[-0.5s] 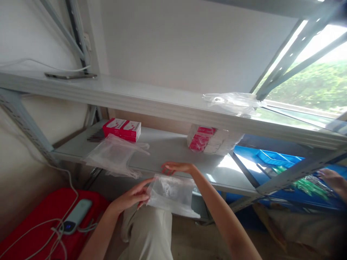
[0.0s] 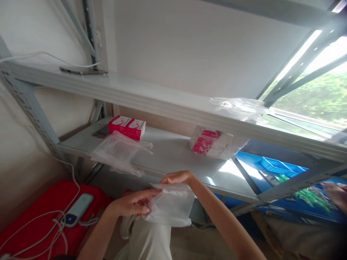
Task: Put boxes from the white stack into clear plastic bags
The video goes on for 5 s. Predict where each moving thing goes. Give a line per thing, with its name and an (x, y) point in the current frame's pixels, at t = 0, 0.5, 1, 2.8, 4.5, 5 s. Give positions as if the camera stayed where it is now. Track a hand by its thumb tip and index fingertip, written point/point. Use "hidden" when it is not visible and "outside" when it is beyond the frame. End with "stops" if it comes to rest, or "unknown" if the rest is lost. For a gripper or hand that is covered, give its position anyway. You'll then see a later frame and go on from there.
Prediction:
clear plastic bag: (171, 204) (161, 178) (149, 176) (116, 152) (124, 152) (124, 152)
clear plastic bag: (210, 134) (210, 134) (210, 134) (210, 134) hidden (178, 168)
bundle of pink and white boxes: (210, 134) (210, 134) (210, 134) (210, 134) hidden (177, 168)
left hand: (150, 212)/(162, 193) (141, 187)/(145, 175) (130, 179)/(132, 176) (119, 160)/(106, 166) unknown
right hand: (169, 182)/(161, 193) (165, 153)/(165, 155) (161, 151)/(160, 154) (119, 133)/(120, 131) unknown

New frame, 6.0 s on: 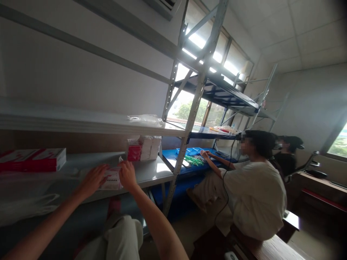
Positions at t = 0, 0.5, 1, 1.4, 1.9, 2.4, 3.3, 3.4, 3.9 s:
clear plastic bag: (112, 178) (113, 176) (108, 180) (105, 177) (104, 177) (103, 177) (89, 176) stops
bundle of pink and white boxes: (112, 180) (112, 178) (110, 179) (109, 177) (111, 178) (111, 178) (113, 173) (111, 172) (105, 172)
left hand: (104, 176)/(106, 170) (100, 182)/(106, 177) (91, 199)/(98, 198) (89, 186)/(94, 183) (99, 172)/(104, 171) (98, 174)/(104, 171) (95, 173)/(98, 166) (94, 169)/(96, 164) (99, 179)/(95, 161)
right hand: (122, 171)/(118, 166) (111, 182)/(112, 179) (106, 205)/(111, 201) (120, 185)/(121, 180) (124, 170)/(123, 170) (117, 180)/(120, 167) (120, 172)/(117, 163) (119, 171)/(117, 162) (114, 176)/(112, 163)

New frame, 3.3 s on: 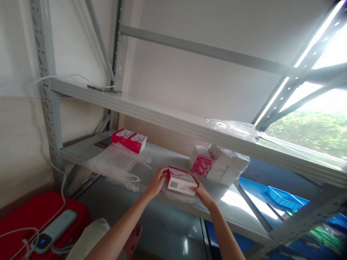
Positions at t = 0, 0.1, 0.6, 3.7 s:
bundle of pink and white boxes: (182, 183) (180, 180) (175, 178) (151, 152)
left hand: (165, 174)/(169, 166) (166, 169)/(167, 163) (170, 185)/(168, 161) (144, 159)/(147, 159)
right hand: (191, 187)/(187, 173) (190, 185)/(187, 171) (185, 189)/(181, 168) unknown

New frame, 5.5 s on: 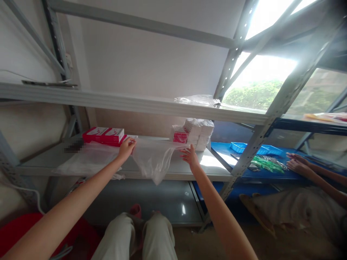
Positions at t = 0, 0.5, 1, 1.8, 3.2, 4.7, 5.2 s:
clear plastic bag: (156, 158) (153, 157) (157, 159) (157, 162) (139, 176) (87, 163) (93, 161)
left hand: (136, 142)/(135, 143) (134, 144)/(132, 145) (152, 160)/(150, 166) (135, 172)/(132, 176) (99, 167)/(100, 161) (126, 157)/(114, 150) (148, 143)/(149, 141)
right hand: (191, 144)/(183, 148) (159, 163)/(160, 164) (158, 167)/(160, 167) (182, 166)/(185, 166) (139, 146)/(139, 148) (173, 126)/(176, 124) unknown

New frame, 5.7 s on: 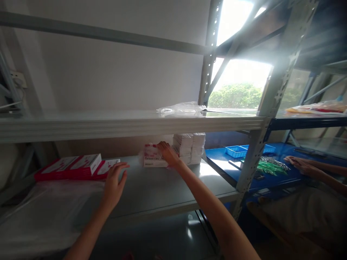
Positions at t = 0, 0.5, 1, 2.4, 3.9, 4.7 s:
clear plastic bag: (155, 155) (142, 188) (137, 193) (140, 201) (119, 189) (119, 189)
bundle of pink and white boxes: (155, 157) (142, 192) (139, 194) (142, 190) (142, 188) (146, 181)
left hand: (127, 170)/(131, 167) (128, 182)/(126, 185) (134, 193)/(138, 188) (124, 191)/(126, 184) (138, 207)/(137, 190) (148, 205)/(124, 179)
right hand: (161, 151)/(155, 148) (161, 173)/(158, 173) (144, 189)/(140, 183) (157, 185)/(152, 179) (146, 186)/(153, 172) (154, 178)/(161, 161)

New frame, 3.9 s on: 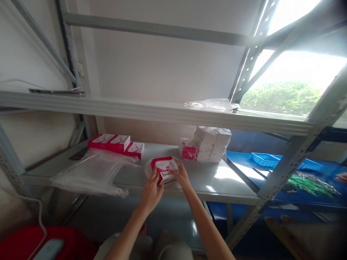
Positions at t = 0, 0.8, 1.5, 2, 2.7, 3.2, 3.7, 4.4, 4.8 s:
clear plastic bag: (157, 174) (157, 174) (157, 174) (157, 174) (157, 174) (164, 166) (175, 179) (173, 188) (172, 192)
bundle of pink and white boxes: (165, 169) (174, 162) (138, 137) (134, 143) stops
left hand: (161, 182)/(162, 169) (172, 182)/(157, 156) (131, 143)/(135, 135) (122, 149)/(129, 142) (124, 141)/(128, 137) (134, 151)/(137, 152) (168, 178)/(165, 172) (168, 178)/(161, 179) (167, 189)/(160, 179)
right hand: (169, 168)/(174, 159) (181, 161)/(186, 149) (140, 135)/(143, 131) (138, 151)/(137, 140) (140, 150)/(143, 142) (155, 165)/(151, 165) (176, 176)/(172, 168) (177, 178)/(172, 170) (184, 176)/(178, 171)

